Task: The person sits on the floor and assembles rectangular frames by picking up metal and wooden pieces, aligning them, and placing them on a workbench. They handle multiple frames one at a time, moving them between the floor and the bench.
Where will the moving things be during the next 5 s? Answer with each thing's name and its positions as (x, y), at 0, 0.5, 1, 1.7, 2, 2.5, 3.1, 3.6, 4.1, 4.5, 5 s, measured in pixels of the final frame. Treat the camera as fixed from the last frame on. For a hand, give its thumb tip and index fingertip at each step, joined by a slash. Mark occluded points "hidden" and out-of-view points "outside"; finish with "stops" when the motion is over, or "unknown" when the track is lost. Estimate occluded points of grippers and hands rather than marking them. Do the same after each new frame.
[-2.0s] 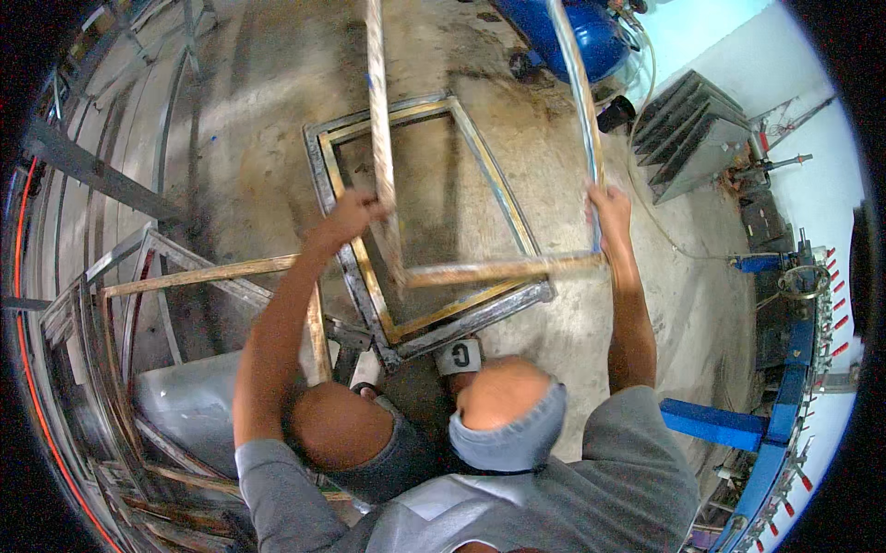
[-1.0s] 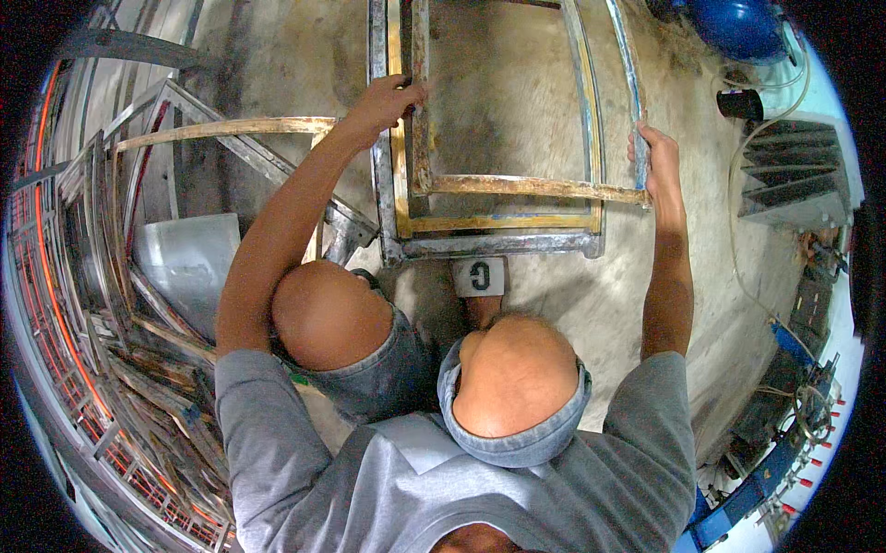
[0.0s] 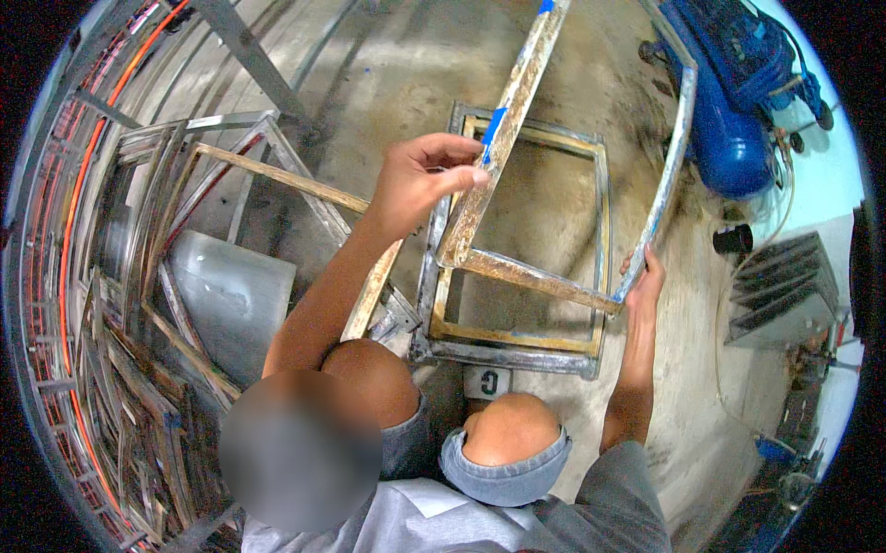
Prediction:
worn metal frame with blue tape: (588, 124) (612, 114) (614, 109) (613, 107) (631, 86) (576, 202) (537, 237) (509, 229) stops
left hand: (481, 176)/(480, 153) (437, 154)/(431, 151) (413, 140)/(412, 137) (419, 151)/(417, 146) (422, 161)/(417, 162) (485, 246)/(467, 237) (462, 283)/(444, 288) (485, 263)/(481, 252) (343, 171)/(356, 164) (126, 324)/(130, 322) (118, 318)/(124, 318)
right hand: (650, 244)/(641, 247) (676, 263)/(668, 263) (682, 271)/(674, 269) (682, 277)/(675, 278) (670, 280)/(664, 284) (635, 293)/(636, 298) (593, 318)/(608, 316) (597, 325)/(614, 312) (601, 314)/(611, 319) (626, 311)/(634, 313) (628, 329)/(638, 322)

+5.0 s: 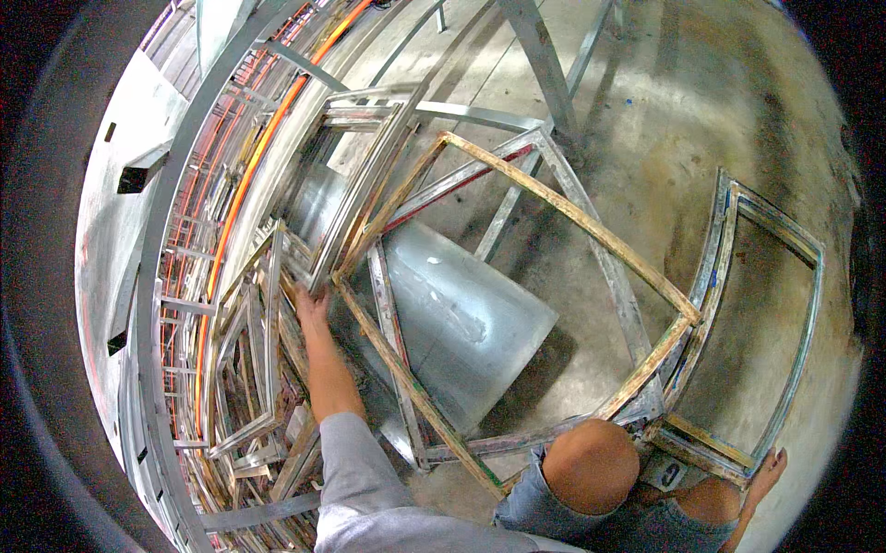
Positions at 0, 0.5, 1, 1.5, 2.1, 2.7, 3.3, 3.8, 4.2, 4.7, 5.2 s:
thin silver metal frame: (346, 180) (372, 174) (394, 157) (396, 151) (376, 173) (351, 195) stops
yellowish wooden frame: (505, 311) (505, 311) (505, 311) (505, 311) (505, 311) (505, 311) (508, 312) (548, 337) (470, 368) (305, 401) (237, 413)
left hand: (303, 277)/(309, 277) (429, 227)/(429, 231) (476, 168)/(484, 168) (460, 171)/(471, 170) (384, 243)/(393, 247) (313, 313)/(315, 303) (453, 399)/(425, 398) (430, 441)/(432, 434) (330, 442)/(329, 416) (272, 518)/(271, 448) (245, 422)/(250, 427)
right hand: (775, 451)/(784, 447) (771, 432)/(779, 429) (777, 427)/(783, 428) (777, 429)/(782, 427) (777, 431)/(780, 430) (773, 429)/(784, 425) (743, 303)/(740, 287) (798, 199)/(778, 175) (721, 342)/(710, 301) (597, 291)/(583, 267) (364, 381)/(362, 338)

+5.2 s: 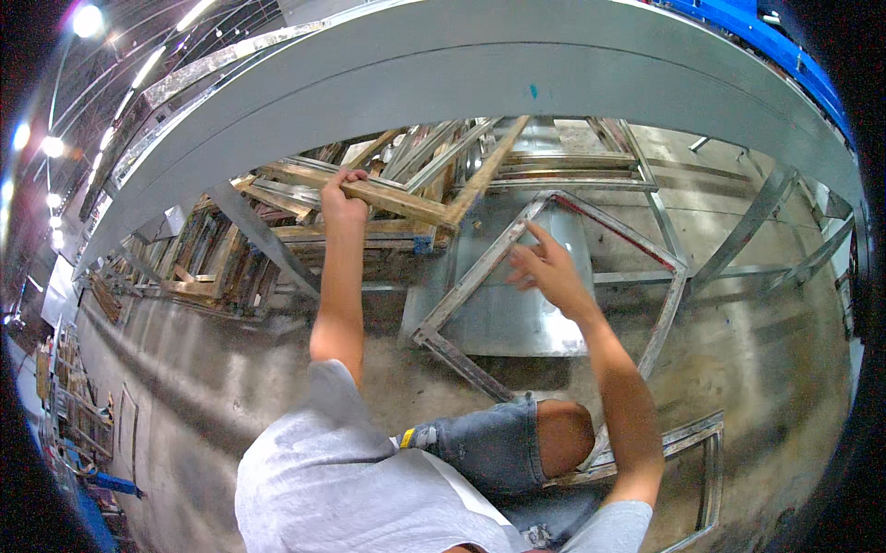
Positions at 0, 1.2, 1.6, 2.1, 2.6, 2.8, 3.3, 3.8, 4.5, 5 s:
worn metal frame with blue tape: (651, 495) (651, 495) (651, 495) (651, 495) (651, 495) (651, 495) (651, 495) (663, 506) outside (312, 519)
large rusty grey metal frame: (645, 489) (645, 489) (645, 489) (645, 489) (645, 489) (645, 489) (645, 489) (657, 502) outside (336, 493)
yellowish wooden frame: (408, 159) (428, 158) (383, 155) (326, 174) (326, 174) hidden hidden hidden hidden hidden
grey metal frame with red stain: (551, 311) (572, 323) (612, 285) (564, 242) (434, 174) (423, 163) hidden hidden hidden hidden
left hand: (342, 168)/(340, 176) (431, 211)/(414, 188) (419, 193)/(401, 176) (354, 216)/(362, 215) (415, 188)/(419, 187) (356, 133)/(357, 129) (384, 124)/(382, 116) (480, 257)/(485, 236) (275, 459)/(269, 457) (215, 508)/(225, 511)
right hand: (514, 249)/(523, 229) (621, 458)/(623, 456) (643, 460)/(656, 448) (631, 402)/(631, 401) (530, 209)/(527, 223) (520, 240)/(512, 236) (574, 506)/(586, 507) (550, 491)/(552, 491) (688, 547)/outside (308, 311)/(329, 368)

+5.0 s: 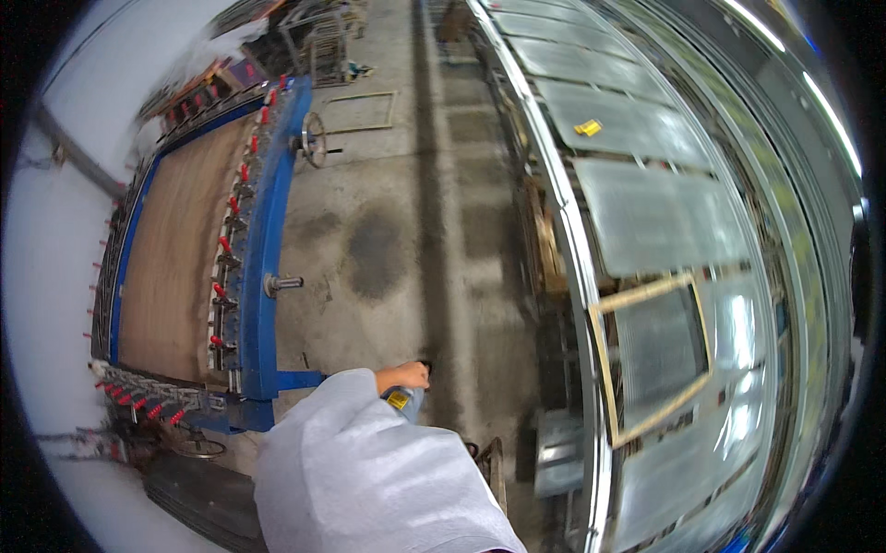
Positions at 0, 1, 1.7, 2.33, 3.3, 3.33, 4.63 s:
worn metal frame with blue tape: (482, 477) (477, 128) outside (531, 15) (544, 29) (547, 28) (535, 44)
large rusty grey metal frame: (491, 477) (498, 136) outside (534, 20) (547, 40) (549, 40) (534, 49)
small yellow frame: hidden (491, 151) outside (534, 32) (543, 51) (545, 51) (535, 60)
left hand: (428, 382)/(424, 379) (353, 229)/(358, 239) (456, 37)/(476, 44) (495, 22)/(496, 32) (512, 35)/(510, 30) (508, 35)/(507, 29) (424, 59)/(419, 63)
right hand: (554, 458)/(533, 458) (495, 110)/(483, 128) outside/(549, 5) (571, 69)/(572, 78) (543, 76)/(547, 84) (543, 75)/(548, 84) (550, 73)/(552, 82)

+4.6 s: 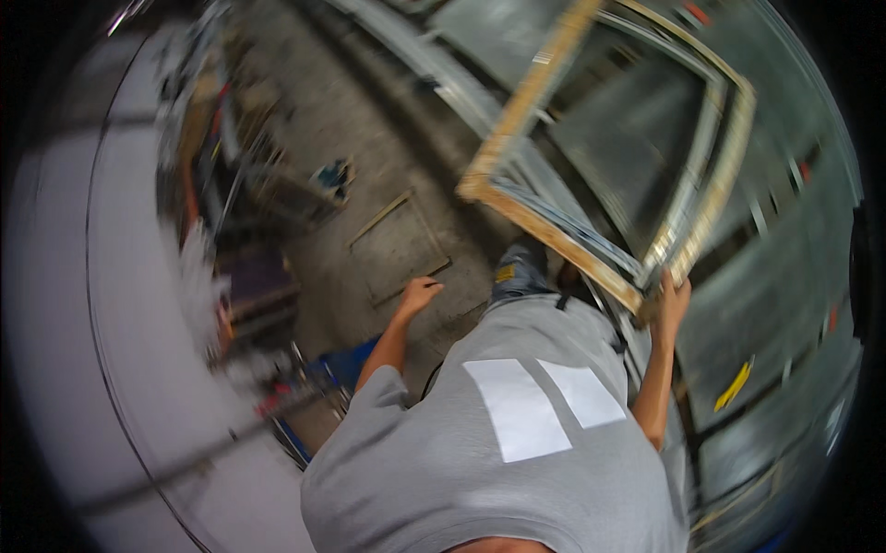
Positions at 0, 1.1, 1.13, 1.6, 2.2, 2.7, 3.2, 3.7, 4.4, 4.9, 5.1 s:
large rusty grey metal frame: (612, 155) (616, 89) stops
pale olive metal frame: (399, 249) (399, 249) (399, 249) (399, 249) (396, 246) (353, 228) (295, 319) (353, 477) (419, 502) stops
left hand: (441, 285)/(437, 284) (343, 224)/(371, 191) (334, 224)/(361, 188) (438, 374)/(447, 368) (525, 345)/(535, 342) (519, 368)/(524, 359) (564, 402)/(565, 400) (517, 516)/(521, 511) (463, 515)/(457, 516) (471, 508)/(465, 507) (472, 505)/(463, 505)
right hand: (667, 270)/(668, 271) (329, 246)/(319, 220) (337, 248)/(324, 227) (469, 207)/(478, 202) (447, 233)/(455, 230) (384, 216)/(395, 211) (380, 270)/(394, 266) (343, 443)/(345, 442) (402, 459)/(401, 453) (407, 461)/(400, 455) (409, 464)/(399, 458)

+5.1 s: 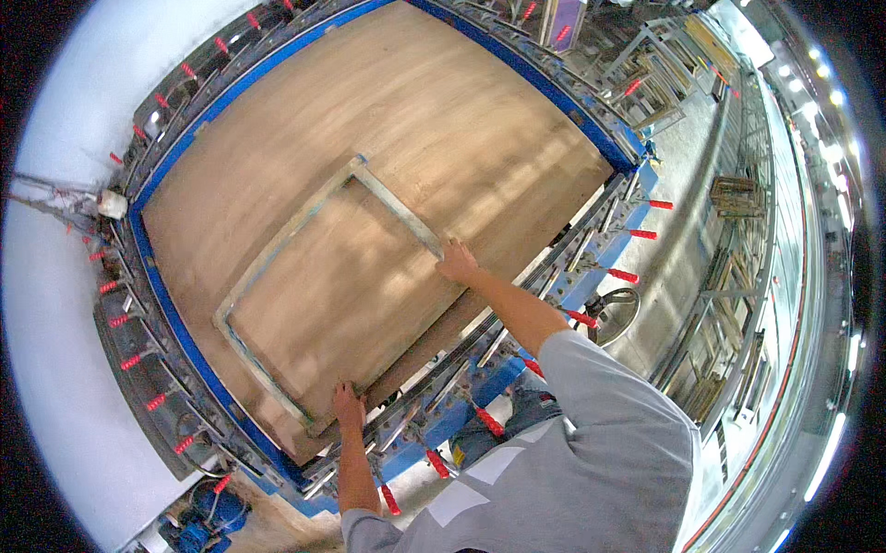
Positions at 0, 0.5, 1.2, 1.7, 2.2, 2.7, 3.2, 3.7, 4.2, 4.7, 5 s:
large rusty grey metal frame: (754, 371) (754, 371) (754, 371) (740, 382) (740, 381) (770, 340) (769, 270) (754, 237) (764, 223) (789, 206) (814, 196)
pale olive metal frame: (339, 293) (388, 299) stops
left hand: (364, 396)/(350, 381) (377, 326)/(360, 310) (725, 298)/(722, 290) (754, 327)/(752, 320) (756, 332)/(750, 329) (799, 311)/(791, 317) (805, 305)/(794, 304) (786, 302)/(778, 295) (767, 284)/(762, 284) (788, 287)/(776, 270) (813, 283)/(800, 265)
right hand: (441, 262)/(445, 239) (607, 297)/(598, 287) (725, 407)/(720, 406) (717, 421)/(709, 424) (725, 431)/(719, 425) (743, 432)/(734, 427) (784, 363)/(776, 355) (842, 291)/(841, 292) (835, 253)/(851, 245) (844, 252)/(848, 255) (741, 275)/(728, 277)

